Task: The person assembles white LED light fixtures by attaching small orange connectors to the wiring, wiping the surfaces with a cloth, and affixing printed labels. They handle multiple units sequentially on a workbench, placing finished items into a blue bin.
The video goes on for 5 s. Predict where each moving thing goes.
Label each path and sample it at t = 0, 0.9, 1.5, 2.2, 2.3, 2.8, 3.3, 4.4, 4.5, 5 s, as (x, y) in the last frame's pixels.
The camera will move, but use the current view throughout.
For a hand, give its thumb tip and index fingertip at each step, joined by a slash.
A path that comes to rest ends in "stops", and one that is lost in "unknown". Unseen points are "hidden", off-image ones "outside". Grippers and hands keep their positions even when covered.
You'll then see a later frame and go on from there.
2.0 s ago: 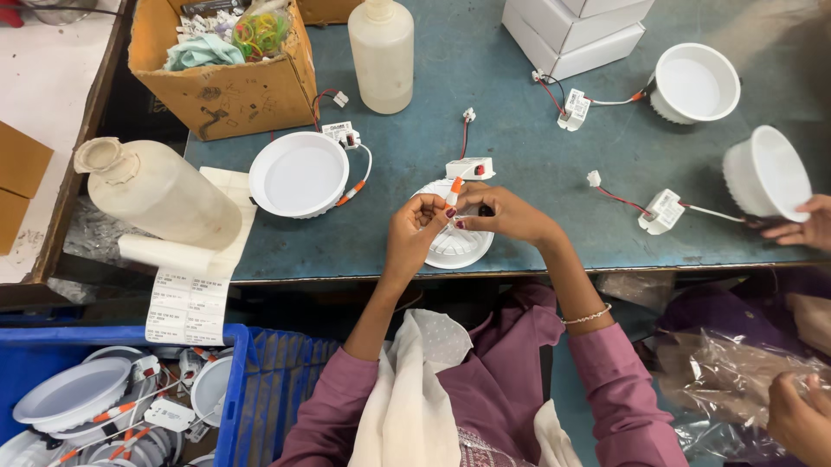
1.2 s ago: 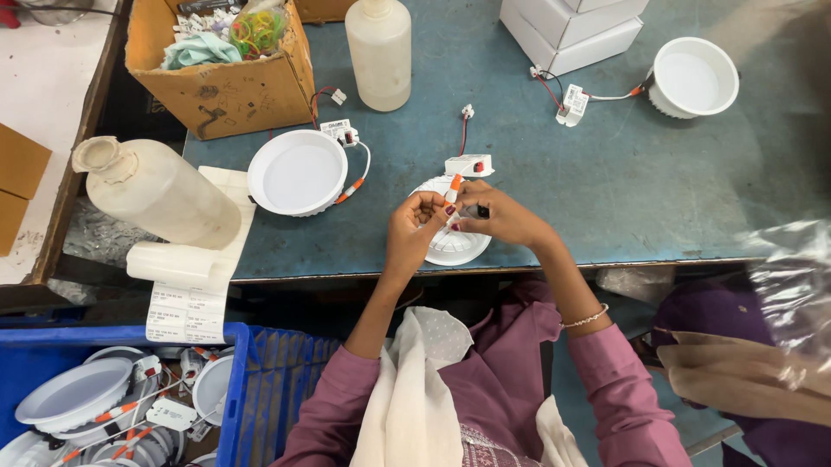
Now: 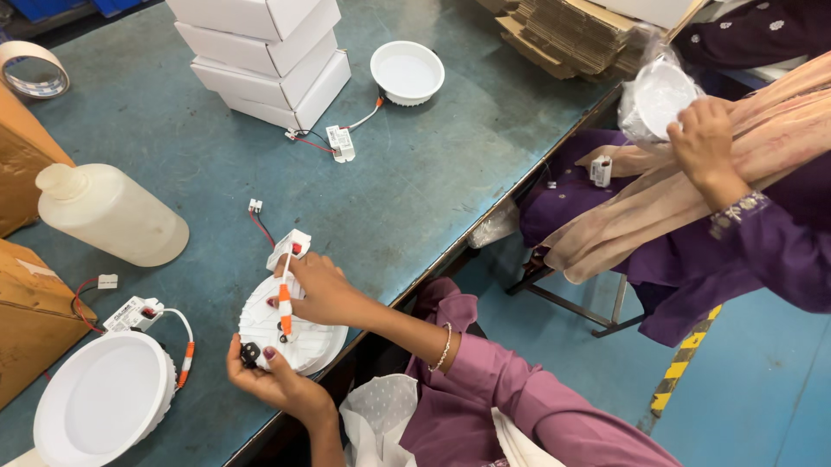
white round LED downlight with wired driver: (293, 327) (417, 159) (448, 124) (396, 188) (335, 222) stops
white round LED downlight with wired driver: (104, 397) (104, 397) (104, 397) (104, 397) (104, 397) (108, 388) (189, 333) (329, 319) (336, 324) (310, 342)
left hand: (267, 349)/(237, 338) (262, 352)/(242, 340) (281, 341)/(278, 331) (284, 361)/(274, 353) (267, 378)/(240, 369) (152, 420)/(122, 432) (186, 438)/(144, 451) (181, 297)/(185, 282) (207, 267)/(192, 244) (335, 194)/(345, 178)
right hand: (273, 306)/(277, 277) (435, 183)/(417, 168) (465, 165)/(451, 154) (413, 188)/(411, 171) (379, 255)/(369, 236) (264, 365)/(240, 344) (240, 368)/(213, 341) (376, 295)/(369, 305) (381, 310)/(374, 322) (332, 380)/(322, 384)

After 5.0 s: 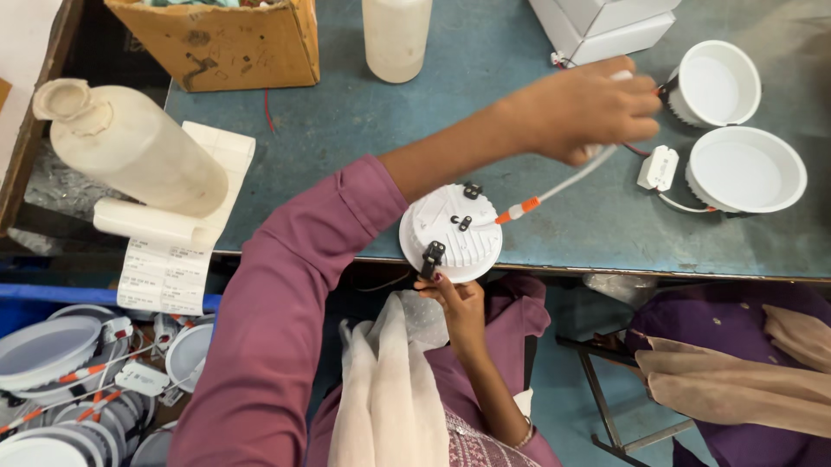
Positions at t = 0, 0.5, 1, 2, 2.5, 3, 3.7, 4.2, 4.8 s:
curled strip of printed labels: (166, 246) (166, 246) (166, 246) (166, 246) (185, 254) (180, 234) stops
left hand: (592, 139)/(623, 133) (549, 116)/(582, 91) (447, 176)/(453, 126) (403, 168)/(384, 144) (156, 264)/(139, 252) (174, 246)/(168, 238) (198, 237)/(169, 229) (200, 236)/(176, 227) (207, 235)/(181, 234)
right hand: (440, 274)/(429, 269) (402, 316)/(393, 324) (534, 234)/(523, 236) (503, 250)/(528, 222) (237, 284)/(240, 258) (224, 224)/(215, 222) (239, 219)/(228, 206) (221, 228)/(215, 219) (225, 220)/(218, 211)

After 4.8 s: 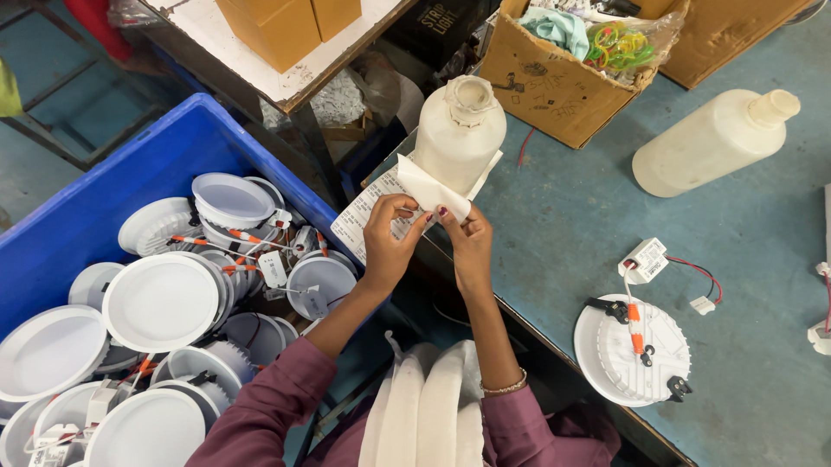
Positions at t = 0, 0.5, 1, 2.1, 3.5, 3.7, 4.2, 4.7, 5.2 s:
curled strip of printed labels: (408, 202) (407, 201) (408, 201) (411, 205) (378, 186) stops
small white sticker label: hidden hidden hidden (337, 152) (666, 407) (688, 413) (648, 359) (637, 354) (632, 348)
left hand: (428, 216)/(414, 203) (420, 214)/(418, 205) (425, 215)/(416, 206) (331, 171)/(331, 173) (640, 383)/(641, 369) (624, 351)/(624, 336) (631, 343)/(639, 334) (614, 357)/(619, 343) (610, 351)/(610, 343)
right hand: (443, 210)/(441, 198) (442, 211)/(439, 200) (443, 215)/(440, 203) (450, 216)/(451, 200) (700, 433)/(694, 426) (712, 435)/(714, 429) (660, 373)/(662, 373) (649, 366)/(652, 362) (645, 360)/(648, 357)

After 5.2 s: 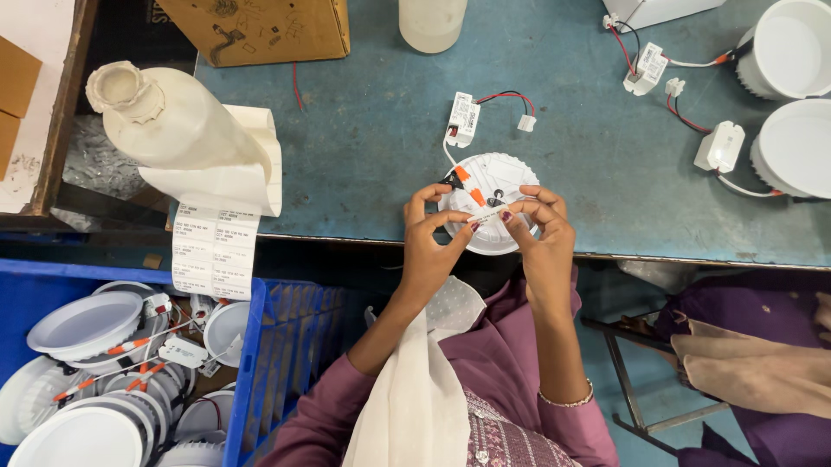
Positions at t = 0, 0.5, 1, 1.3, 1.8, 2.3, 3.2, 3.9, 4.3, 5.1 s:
small white sticker label: (488, 214) (486, 211) (486, 208) (483, 204) (480, 210) (485, 206) (486, 202) (486, 202) (486, 198) (481, 194)
left hand: (475, 228)/(471, 222) (475, 227)/(471, 218) (476, 219)/(473, 209) (475, 214)/(467, 202) (475, 214)/(464, 205) (479, 206)/(471, 206) (476, 196)/(468, 207) (472, 191)/(470, 201) stops
right hand: (502, 216)/(503, 212) (502, 212)/(504, 208) (499, 209)/(501, 201) (488, 207)/(493, 200) (487, 210)/(492, 200) (492, 211)/(496, 204) (494, 213)/(497, 204) (497, 213)/(500, 208) (500, 206)/(500, 200) (491, 194)/(493, 189)

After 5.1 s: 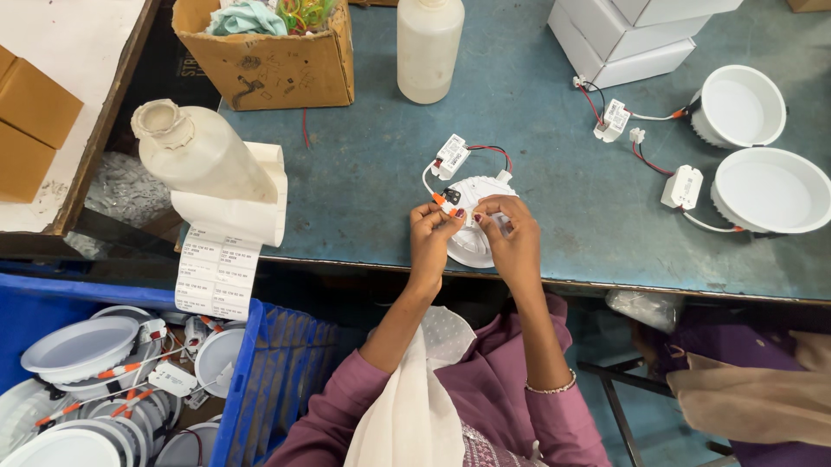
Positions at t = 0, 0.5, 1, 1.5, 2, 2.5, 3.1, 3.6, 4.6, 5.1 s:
left hand: (460, 215)/(463, 223) (459, 215)/(461, 221) (458, 215)/(462, 219) (460, 217)/(461, 221) (465, 220)/(460, 215) (473, 234)/(460, 227) (476, 227)/(465, 227) (475, 222)/(462, 223) (461, 224)/(440, 197) (449, 230)/(442, 206)
right hand: (479, 215)/(480, 211) (476, 216)/(479, 211) (476, 216)/(478, 211) (479, 209)/(472, 186) (483, 222)/(465, 209) (483, 224)/(466, 216) (479, 217)/(465, 211) (478, 210)/(472, 212) (520, 198)/(517, 196) (512, 224)/(524, 200)

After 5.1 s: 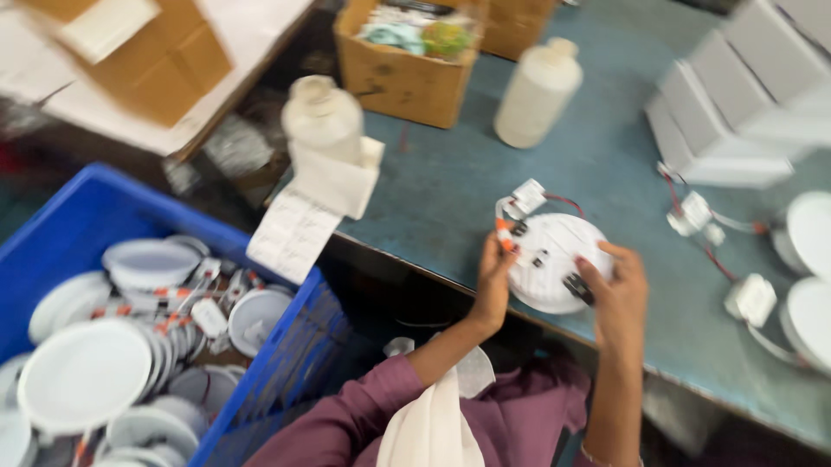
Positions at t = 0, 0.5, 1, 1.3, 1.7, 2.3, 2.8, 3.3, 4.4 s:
white round LED downlight with wired driver: (810, 324) (810, 324) (810, 324) (810, 324) outside outside outside outside hidden
white round LED downlight with wired driver: (556, 263) (697, 276) (711, 289) (756, 291) (805, 288) outside outside outside hidden
left hand: (515, 253)/(514, 230) (472, 259)/(480, 247) (471, 246)/(481, 236) (461, 247)/(473, 236) (452, 247)/(460, 237) (450, 251)/(457, 250) (455, 256)/(463, 254) (462, 255)/(468, 254) (460, 252)/(461, 249)
right hand: (580, 263)/(597, 245) (676, 308)/(676, 308) (659, 319)/(687, 279) (695, 315)/(730, 278) (750, 313)/(782, 276) (822, 307)/outside (571, 391)/(577, 386) (532, 378)/(532, 377) (500, 359)/(498, 352)

